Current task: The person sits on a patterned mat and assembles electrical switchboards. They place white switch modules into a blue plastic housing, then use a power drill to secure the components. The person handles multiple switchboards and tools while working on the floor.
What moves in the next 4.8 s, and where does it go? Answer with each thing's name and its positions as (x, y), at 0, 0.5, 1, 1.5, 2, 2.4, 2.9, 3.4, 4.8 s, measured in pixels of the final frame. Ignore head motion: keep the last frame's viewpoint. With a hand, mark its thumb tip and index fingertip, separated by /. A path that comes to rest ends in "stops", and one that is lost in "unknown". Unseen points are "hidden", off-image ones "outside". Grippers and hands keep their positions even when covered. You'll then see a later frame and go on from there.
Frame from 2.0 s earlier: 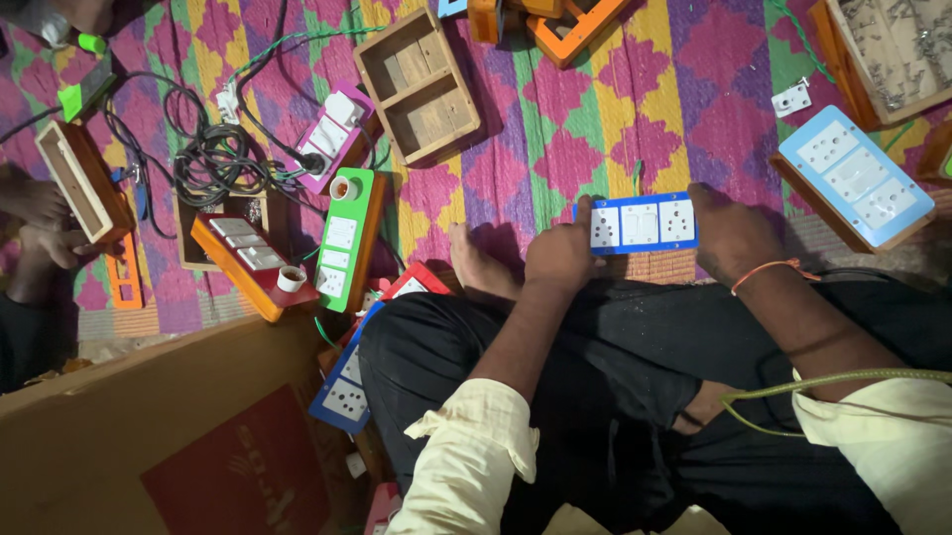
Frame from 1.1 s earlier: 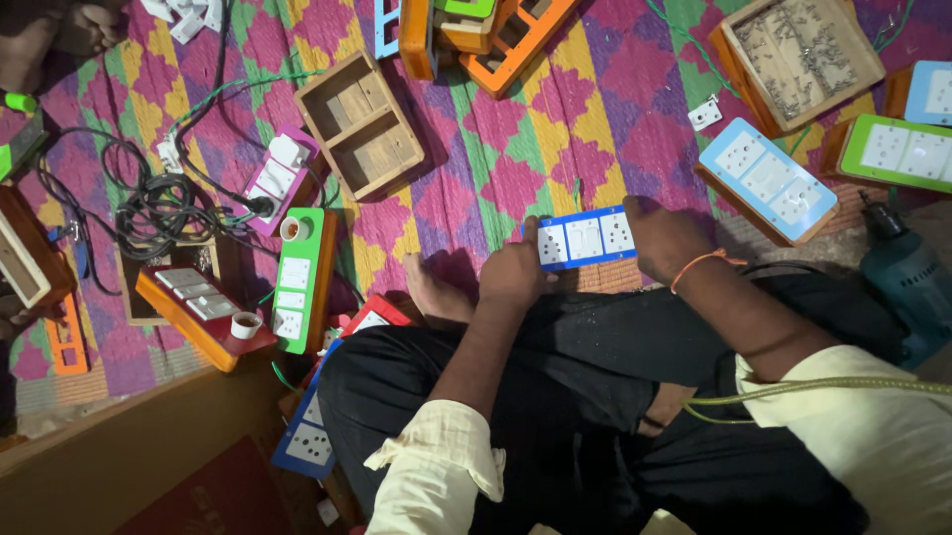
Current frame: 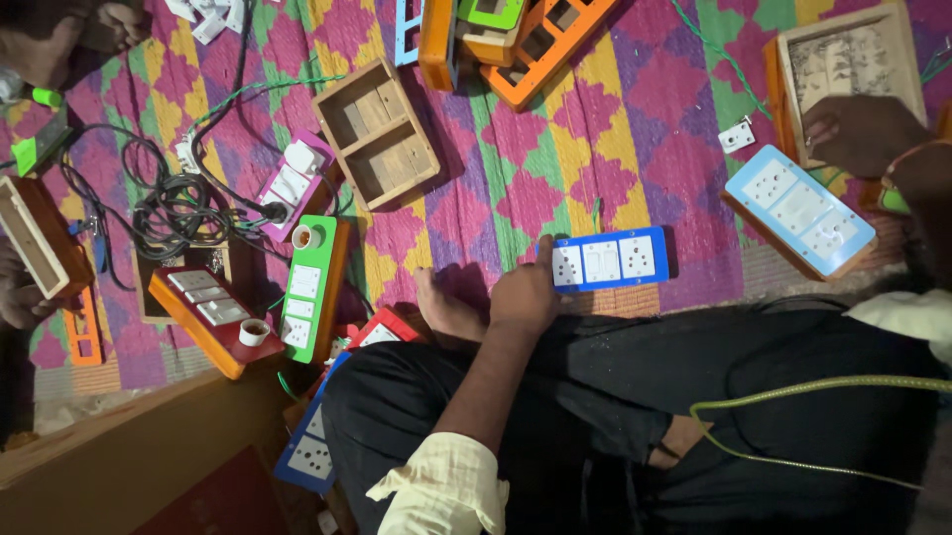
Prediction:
dark blue switchboard: (602, 260) (603, 262) (605, 259) (607, 260) (606, 257) (607, 258) (613, 252) (626, 240) (627, 243)
shallow wooden tray of screws: (848, 83) (822, 101) (804, 106) stops
light blue switchboard: (799, 211) (790, 231) stops
handful of small screws: hidden hidden hidden hidden (858, 117) (826, 145) (835, 108) (692, 193) hidden
left hand: (565, 298)/(543, 233) (570, 301)/(546, 234) (568, 299)/(546, 233) (572, 302)/(548, 234) (561, 294)/(547, 231) (570, 301)/(547, 234) (578, 294)/(553, 228) (592, 283)/(566, 218) (591, 286)/(567, 218)
right hand: (803, 131)/(800, 125) (775, 172)/(772, 149) (743, 173)/(753, 156) (776, 141)/(772, 136) (870, 75)/(880, 80) (830, 103)/(813, 112) (825, 103)/(824, 84) (693, 191)/(683, 176) (667, 195)/(669, 190)

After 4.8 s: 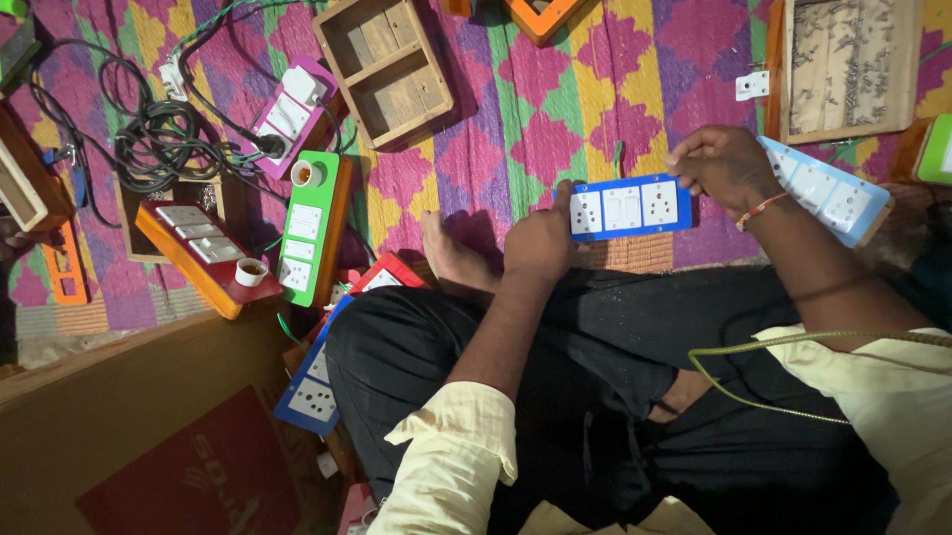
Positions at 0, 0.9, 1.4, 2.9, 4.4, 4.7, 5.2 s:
dark blue switchboard: (622, 208) (626, 209) (623, 207) (631, 180) (647, 174) stops
left hand: (581, 250)/(563, 179) (586, 251)/(566, 179) (583, 250)/(563, 179) (591, 225)/(567, 164) (614, 226)/(583, 163) stops
right hand: (666, 161)/(669, 156) (657, 182)/(660, 172) (670, 162)/(668, 161) (732, 137)/(725, 134) (689, 191)/(701, 186) stops

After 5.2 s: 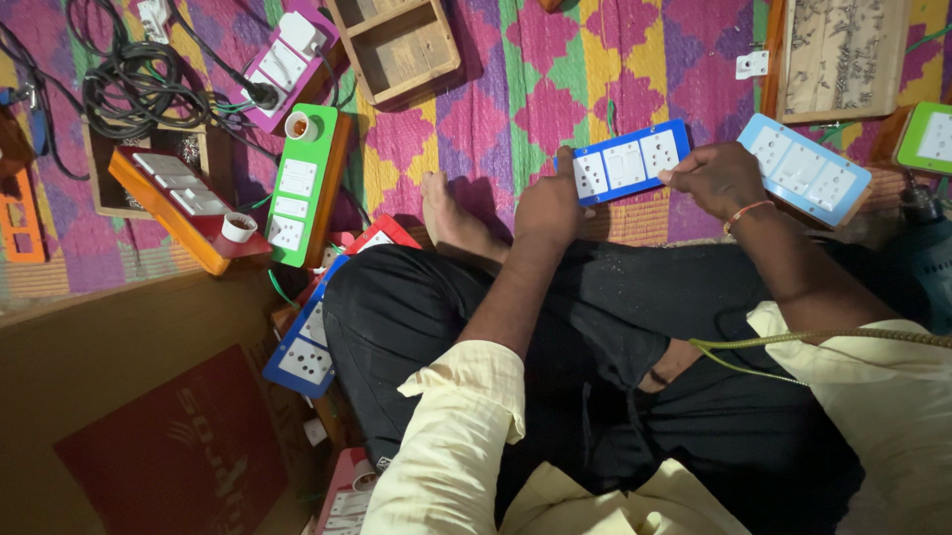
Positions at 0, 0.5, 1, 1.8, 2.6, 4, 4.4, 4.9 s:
right hand: (662, 178)/(676, 179) (666, 178)/(681, 177) (667, 177)/(688, 174) (671, 179)/(687, 175) (664, 177)/(678, 173) (724, 117)/(718, 116) (663, 151)/(656, 146) (611, 154)/(612, 147)

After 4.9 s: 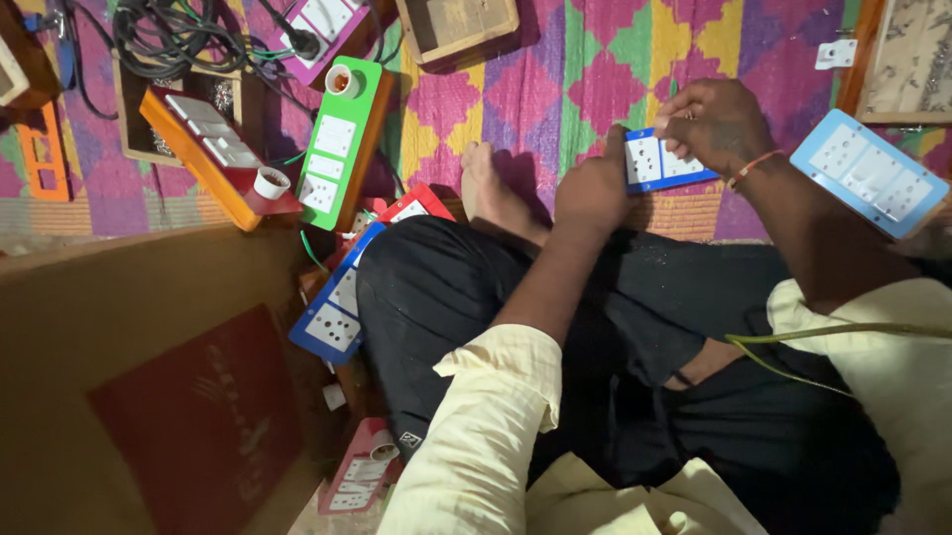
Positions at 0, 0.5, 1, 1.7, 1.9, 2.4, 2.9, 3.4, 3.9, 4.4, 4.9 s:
handful of small screws: hidden hidden hidden (739, 135) (735, 186) (706, 180) (707, 177) (709, 179) (727, 173) hidden hidden
left hand: (632, 196)/(615, 128) (631, 171)/(631, 124) (636, 184)/(628, 125) (639, 181)/(627, 125) (634, 181)/(620, 118) (629, 191)/(610, 117) stops
right hand: (660, 127)/(662, 119) (662, 132)/(666, 121) (658, 134)/(667, 122) (752, 113)/(724, 106) (736, 158)/(719, 156) (710, 174)/(689, 164) (716, 147)/(692, 167) (729, 157)/(709, 143) (746, 149)/(747, 163) (691, 171)/(681, 171) (691, 164)/(676, 175)

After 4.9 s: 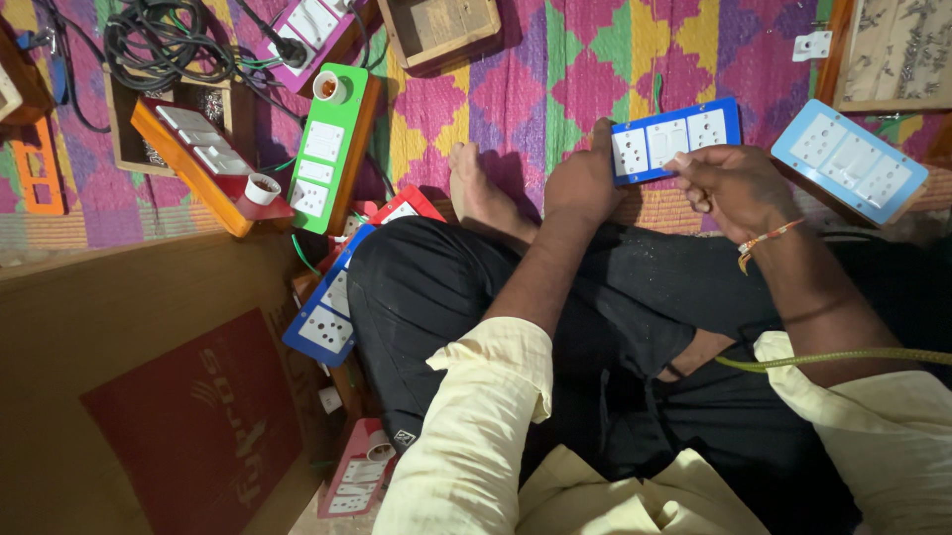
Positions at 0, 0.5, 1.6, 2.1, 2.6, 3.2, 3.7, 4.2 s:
left hand: (621, 192)/(600, 117) (623, 194)/(601, 119) (628, 186)/(602, 117) (627, 191)/(604, 120) (623, 186)/(602, 117) (620, 190)/(601, 118) (616, 193)/(597, 122) (610, 174)/(594, 116)
right hand: (682, 158)/(669, 170) (670, 167)/(664, 161) (633, 181)/(642, 179) (639, 179)/(655, 176) (638, 176)/(654, 174) (636, 180)/(650, 178) (632, 183)/(646, 183) (692, 139)/(699, 138)

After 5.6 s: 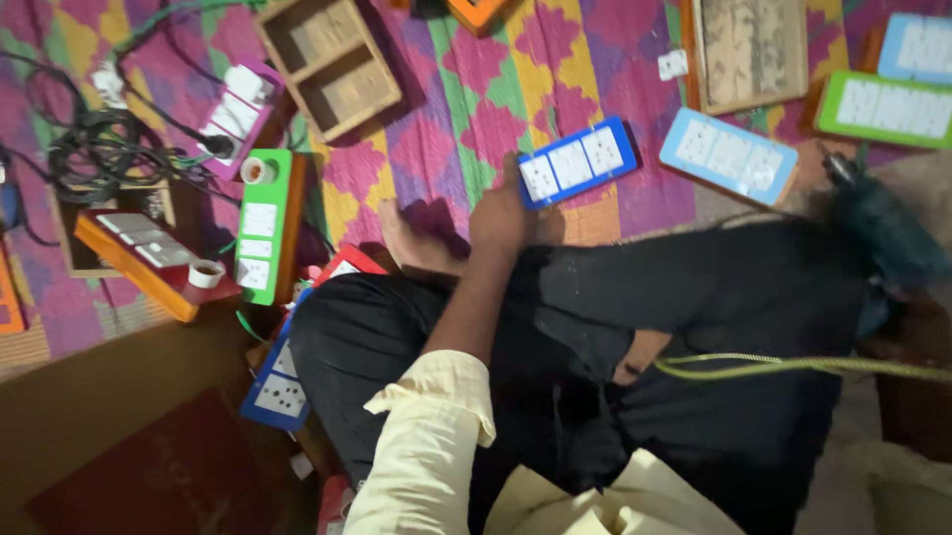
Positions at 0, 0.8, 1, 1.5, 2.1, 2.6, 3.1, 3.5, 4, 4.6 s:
dark blue switchboard: (570, 163) (592, 147) (601, 142) (614, 142) stops
teal power drill: (888, 226) (905, 126) (832, 132) (789, 129) (793, 128) (789, 131) (768, 136) (773, 129) (807, 134) (828, 157)
left hand: (540, 203)/(509, 152) (563, 195)/(531, 132) (563, 183)/(539, 130) (566, 177)/(549, 129) (575, 182)/(552, 128) (580, 184)/(554, 128) (568, 174)/(554, 127) (564, 170)/(553, 130) (573, 167)/(555, 128) (580, 188)/(547, 126)
right hand: (837, 284)/(827, 281) (843, 207)/(844, 206) (824, 179)/(835, 175) (804, 173)/(835, 168) (797, 173)/(827, 160) (794, 175)/(831, 173) (789, 186)/(826, 148) (782, 168)/(814, 141) (835, 180)/(850, 173) (871, 193)/(865, 184)

